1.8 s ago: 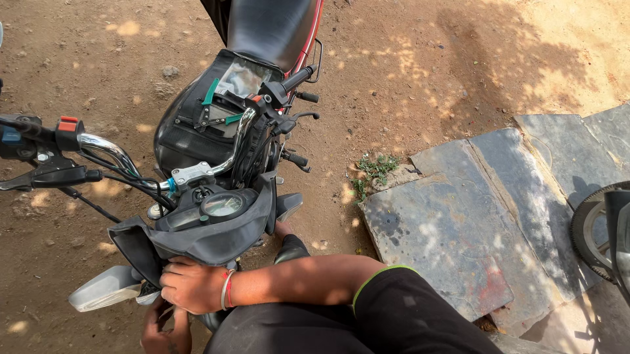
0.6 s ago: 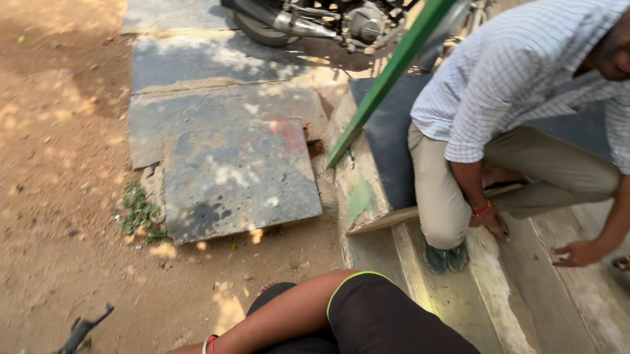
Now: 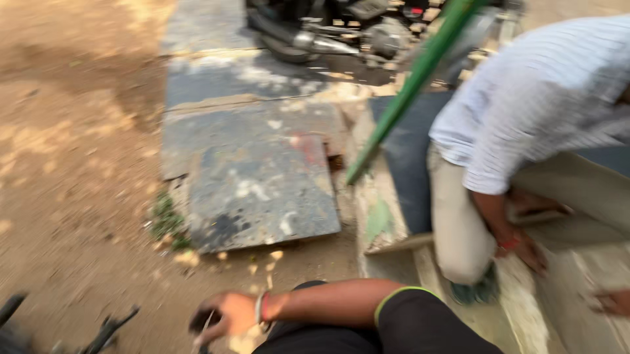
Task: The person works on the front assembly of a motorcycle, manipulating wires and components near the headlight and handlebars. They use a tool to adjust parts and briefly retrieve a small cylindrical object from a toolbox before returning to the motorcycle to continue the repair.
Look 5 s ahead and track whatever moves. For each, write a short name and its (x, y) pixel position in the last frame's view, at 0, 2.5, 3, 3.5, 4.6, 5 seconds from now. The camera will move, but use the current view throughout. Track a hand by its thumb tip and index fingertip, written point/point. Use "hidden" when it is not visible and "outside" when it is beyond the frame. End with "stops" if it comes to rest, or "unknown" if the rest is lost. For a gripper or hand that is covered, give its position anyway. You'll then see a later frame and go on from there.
right hand: (201, 340)/(191, 317) (235, 214)/(215, 167) (282, 175)/(273, 131) (223, 301)/(203, 287) outside outside

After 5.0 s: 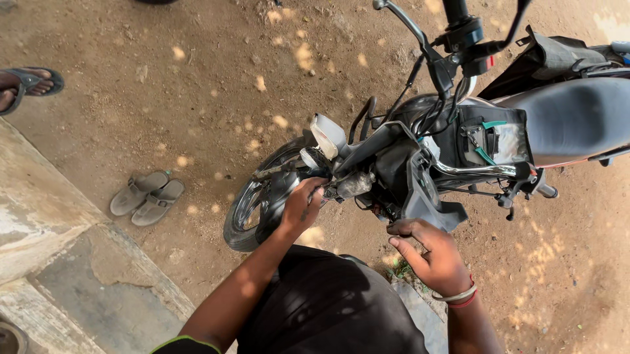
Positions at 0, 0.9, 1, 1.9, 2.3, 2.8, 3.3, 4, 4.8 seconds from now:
left hand: (320, 193)/(323, 180) (275, 206)/(277, 198) (272, 206)/(275, 199) (287, 148)/(301, 154) (302, 138)/(314, 143) (296, 137)/(308, 143) (402, 133)/(404, 124) (441, 102)/(430, 96) (430, 111)/(419, 99)
right hand: (400, 239)/(400, 229) (420, 161)/(426, 155) (438, 139)/(444, 130) (483, 55)/(507, 39) (484, 58)/(511, 36) (483, 43)/(501, 22) (453, 105)/(448, 104) (434, 114)/(424, 109) (424, 116)/(417, 113)

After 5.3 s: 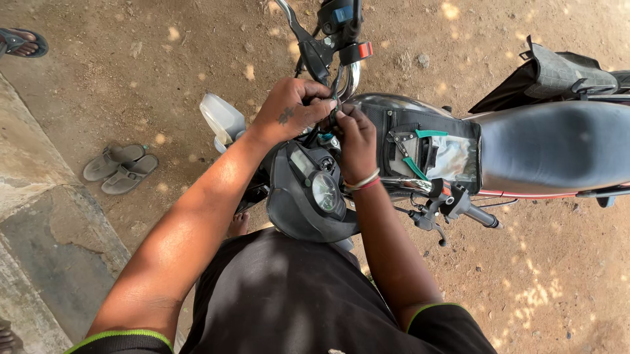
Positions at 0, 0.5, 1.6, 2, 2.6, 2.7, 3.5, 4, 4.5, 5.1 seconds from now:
left hand: (334, 105)/(328, 104) (342, 107)/(338, 100) (222, 137)/(251, 140) (217, 132)/(251, 135) (201, 147)/(240, 150) (196, 150)/(234, 154) (147, 271)/(153, 279) (142, 298)/(149, 295) (154, 326)/(155, 330) outside
right hand: (341, 113)/(334, 110) (351, 114)/(348, 111) (427, 38)/(455, 7) (449, 39)/outside (436, 54)/(462, 19) (433, 51)/(462, 18) (394, 140)/(394, 136) (359, 158)/(370, 155) (375, 149)/(386, 144) (192, 160)/(203, 151)

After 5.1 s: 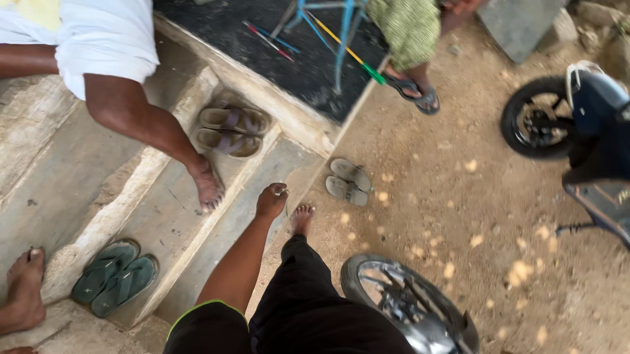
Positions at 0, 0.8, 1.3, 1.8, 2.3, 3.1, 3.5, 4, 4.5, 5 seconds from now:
right hand: (433, 301)/(439, 300) (383, 337)/(388, 337) outside (416, 248)/(411, 255) (439, 72)/(431, 72) outside outside outside outside outside

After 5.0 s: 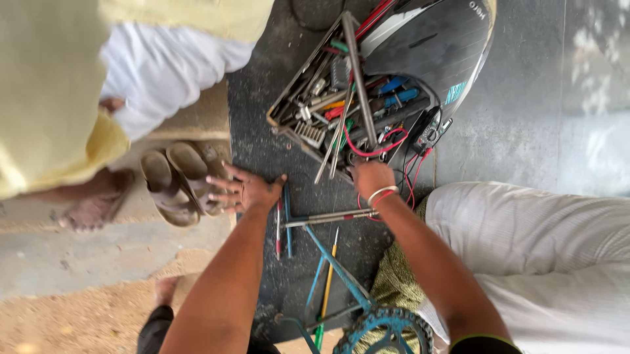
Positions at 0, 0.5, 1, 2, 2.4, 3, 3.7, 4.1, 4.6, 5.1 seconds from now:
left hand: (286, 177)/(219, 165) (262, 184)/(244, 172) outside outside outside outside outside outside outside outside
right hand: (350, 170)/(356, 163) outside outside outside outside outside outside outside outside outside

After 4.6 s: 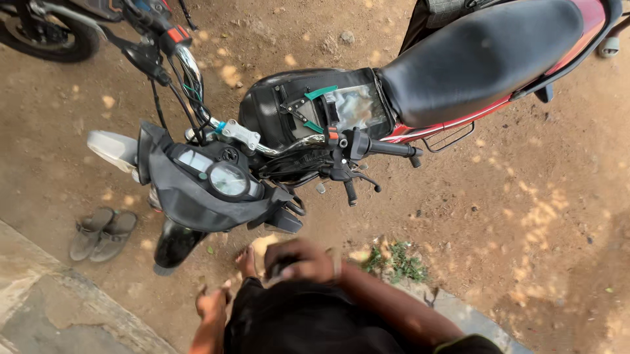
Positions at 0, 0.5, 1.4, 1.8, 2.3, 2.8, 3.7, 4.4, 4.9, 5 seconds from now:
roll of black electrical tape: (281, 265) (358, 95) (346, 110) stops
short strip of black tape: hidden (211, 298) (213, 285) (206, 236) (186, 223) (202, 214) (217, 206) (222, 211) (215, 223) (217, 223)
thin red and black headlight wires: (154, 206) (154, 206) (154, 206) (171, 202) (191, 199) (193, 201) (198, 206) (203, 209) stops
left hand: (229, 276)/(211, 271) (223, 303)/(196, 278) (206, 301)/(217, 224) (162, 251)/(178, 211) (195, 205)/(204, 186) (210, 202)/(212, 193) (204, 196)/(207, 205) stops
right hand: (287, 270)/(276, 264) (342, 101)/(357, 87) (211, 283)/(213, 280) (194, 248)/(196, 246) (188, 227)/(193, 226) (204, 218)/(207, 218) (225, 203)/(225, 207) (230, 214)/(233, 215) (224, 209)/(226, 209) (226, 210)/(228, 209)

